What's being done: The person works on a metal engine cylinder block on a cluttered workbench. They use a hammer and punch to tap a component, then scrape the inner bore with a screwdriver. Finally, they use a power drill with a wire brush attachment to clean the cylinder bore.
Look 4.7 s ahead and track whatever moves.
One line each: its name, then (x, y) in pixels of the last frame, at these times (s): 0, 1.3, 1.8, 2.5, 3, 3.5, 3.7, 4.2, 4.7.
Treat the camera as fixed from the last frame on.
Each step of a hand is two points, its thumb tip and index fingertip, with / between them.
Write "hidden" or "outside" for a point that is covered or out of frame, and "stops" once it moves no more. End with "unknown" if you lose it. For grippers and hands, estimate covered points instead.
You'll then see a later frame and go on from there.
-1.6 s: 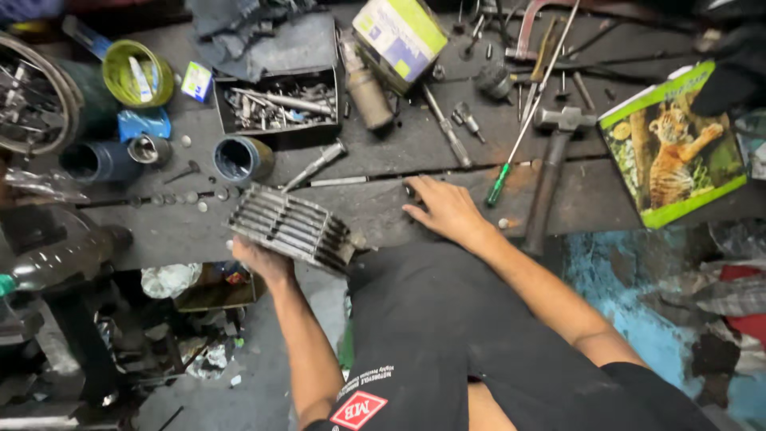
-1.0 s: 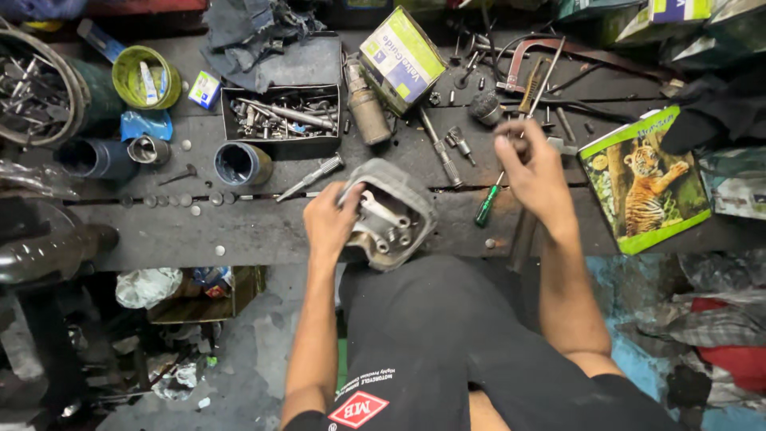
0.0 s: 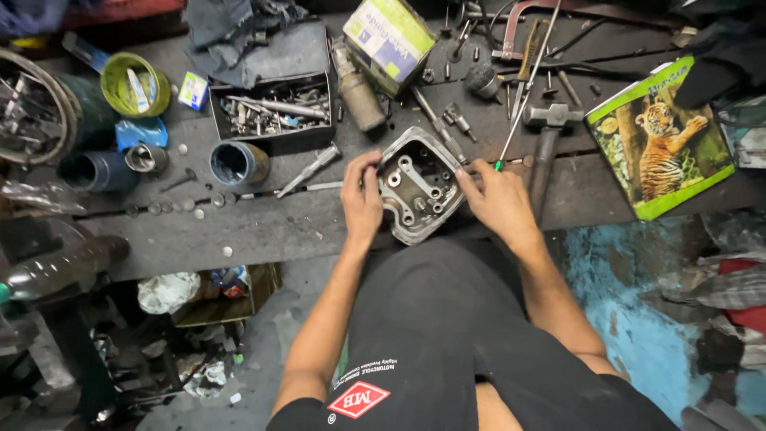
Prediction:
finned metal engine cylinder head: (418, 187) (399, 189) (411, 200) (435, 149) (434, 148) (434, 146) (432, 147) (439, 146) (440, 145)
thin flat metal scraper blade: (528, 53) (528, 53) (536, 50) (573, 138) (476, 168) (480, 158) (484, 144) (486, 165) (493, 150)
left hand: (368, 168)/(374, 155) (379, 224)/(340, 192) (380, 238)/(371, 195) (422, 181)/(391, 136) (419, 185)/(391, 138) (420, 183)/(390, 136) stops
right hand: (459, 174)/(469, 172) (477, 174)/(469, 198) (504, 40)/(540, 12) (574, 137)/(578, 95) (464, 168)/(468, 155) (471, 144)/(469, 136) (471, 143)/(473, 131) (475, 162)/(476, 151) (479, 155)/(482, 143)

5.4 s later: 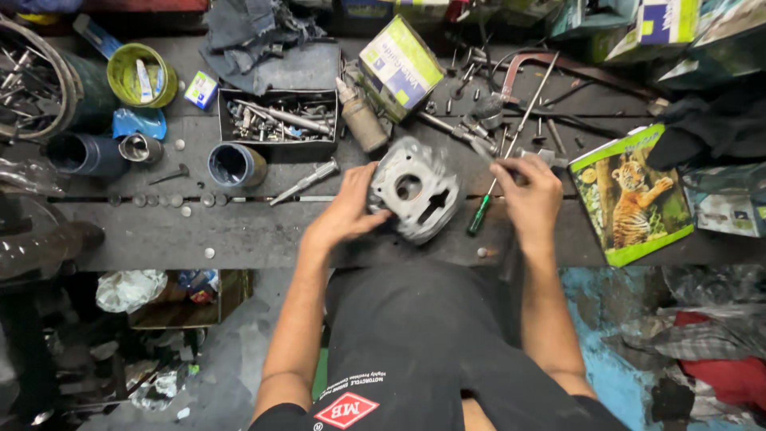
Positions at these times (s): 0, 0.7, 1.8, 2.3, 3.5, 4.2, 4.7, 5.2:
finned metal engine cylinder head: (415, 190) (405, 203) (405, 200) (407, 199) (411, 181) (409, 177) (409, 173) (410, 169)
thin flat metal scraper blade: (493, 159) (457, 211) (453, 204) (437, 195) (471, 211) (452, 211) (456, 171) (458, 203)
left hand: (389, 216)/(377, 160) (376, 198)/(366, 169) (377, 209)/(379, 173) (376, 207)/(376, 165) (377, 181)/(388, 159) (451, 212)/(431, 152) (454, 178)/(436, 148) (455, 201)/(434, 145)
right hand: (488, 171)/(496, 164) (451, 210)/(451, 200) (449, 210)/(448, 200) (447, 203)/(449, 192) (473, 211)/(476, 201) (459, 216)/(464, 207) (462, 179)/(467, 172) (461, 209)/(467, 200)

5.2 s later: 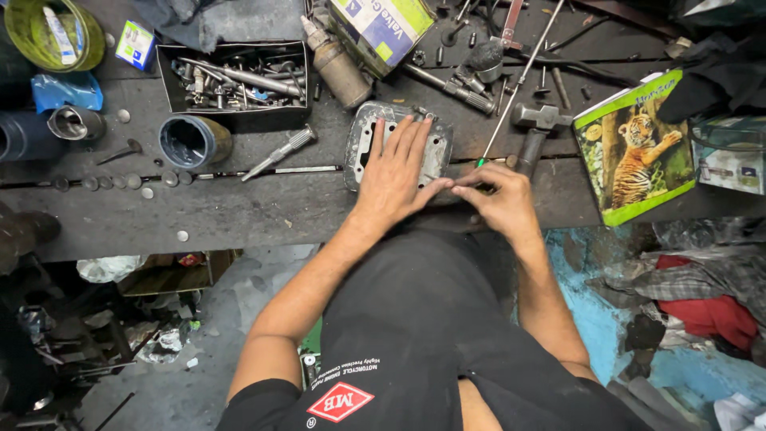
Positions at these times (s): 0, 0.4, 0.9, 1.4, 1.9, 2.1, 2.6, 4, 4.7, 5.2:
thin flat metal scraper blade: (452, 183) (461, 154) (459, 165) (451, 185) (459, 150) (458, 171) (458, 160) (448, 185) (456, 166) (461, 176)
left hand: (450, 183)/(425, 120) (459, 154)/(431, 116) (455, 162)/(429, 122) (446, 180)/(428, 123) (458, 155)/(429, 116) (455, 175)/(432, 122) (453, 163)/(432, 119) (450, 195)/(435, 133) (454, 170)/(436, 122) (457, 181)/(440, 128)
right hand: (457, 189)/(462, 180) (466, 162)/(472, 153) (461, 170)/(466, 159) (456, 191)/(462, 181) (467, 163)/(472, 152) (462, 177)/(465, 167) (462, 166)/(468, 156) (453, 191)/(457, 181) (466, 177)/(469, 167) (471, 179)/(472, 168)

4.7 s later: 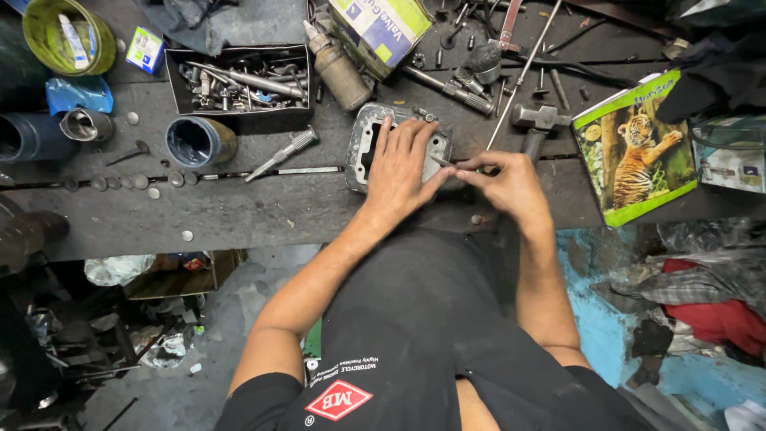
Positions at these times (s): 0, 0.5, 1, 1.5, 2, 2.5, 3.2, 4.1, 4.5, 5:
thin flat metal scraper blade: (452, 165) (458, 176) (456, 168) (451, 181) (453, 163) (449, 154) (454, 163) (453, 166) (451, 150) (447, 154)
left hand: (451, 169)/(431, 120) (453, 180)/(435, 126) (452, 169)/(433, 117) (402, 155)/(392, 135) (398, 150)/(390, 136) (399, 149)/(395, 136) (401, 151)/(397, 138) stops
right hand: (463, 176)/(466, 167) (468, 179)/(469, 168) (466, 180)/(467, 171) (453, 180)/(457, 170) (449, 172)/(456, 163) (446, 175)/(450, 167) (452, 171)/(457, 162) (453, 171)/(459, 160) (449, 164)/(453, 155) (452, 176)/(455, 166)

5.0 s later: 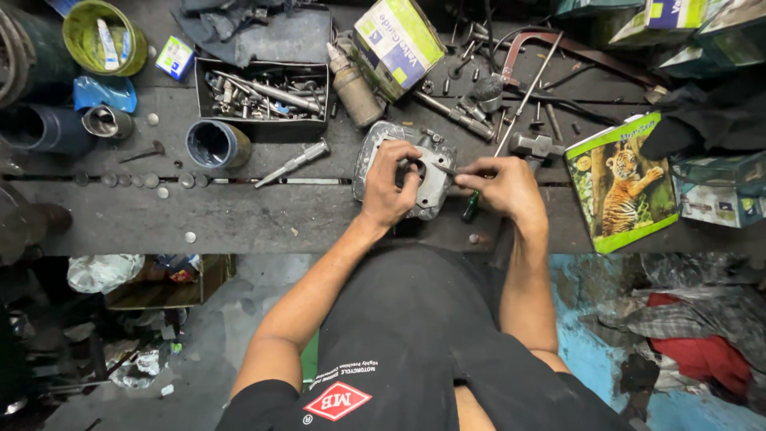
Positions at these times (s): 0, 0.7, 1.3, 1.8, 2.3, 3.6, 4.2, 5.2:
thin flat metal scraper blade: (452, 172) (465, 185) (477, 170) (471, 169) (428, 188) (433, 172) (445, 187) (445, 177)
left hand: (409, 170)/(413, 153) (416, 176)/(421, 159) (417, 174)/(422, 158) (416, 218)/(371, 145) (406, 219)/(372, 148) (400, 217)/(388, 149) (395, 195)/(360, 144) (400, 227)/(360, 158)
right hand: (457, 192)/(459, 185) (466, 194)/(470, 185) (481, 177)/(487, 170) (477, 177)/(488, 170) (430, 183)/(436, 173) (432, 176)/(438, 166) (448, 198)/(452, 186) (438, 177)/(443, 166)

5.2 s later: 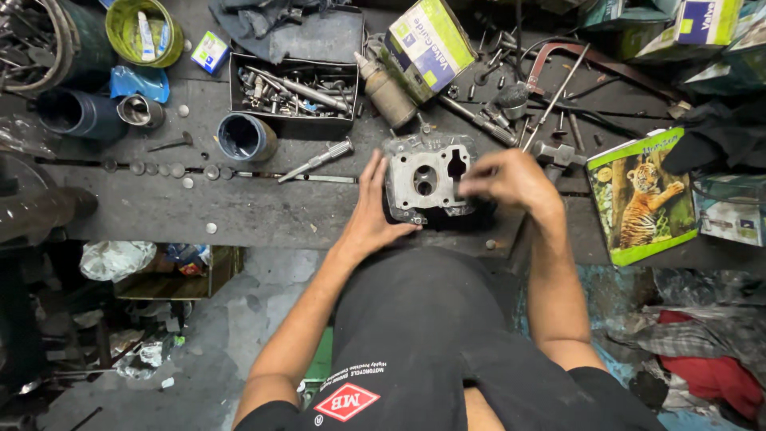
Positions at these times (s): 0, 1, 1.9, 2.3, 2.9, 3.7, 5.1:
finned metal engine cylinder head: (431, 181) (422, 184) (421, 180) (423, 172) (426, 169) (430, 168) (424, 163)
thin flat metal scraper blade: (467, 182) (480, 152) (452, 202) (444, 191) (443, 198) (458, 180) (445, 190)
left hand: (418, 230)/(383, 159) (412, 229)/(382, 158) (418, 181)/(430, 145) (422, 175)/(435, 137) (428, 176)/(444, 137) (443, 175)/(457, 134) (425, 163)/(440, 127)
right hand: (460, 182)/(465, 171) (483, 163)/(482, 151) (460, 197)/(467, 192) (449, 197)/(452, 192) (451, 194)/(456, 189) (459, 186)/(472, 185) (455, 186)/(461, 181)

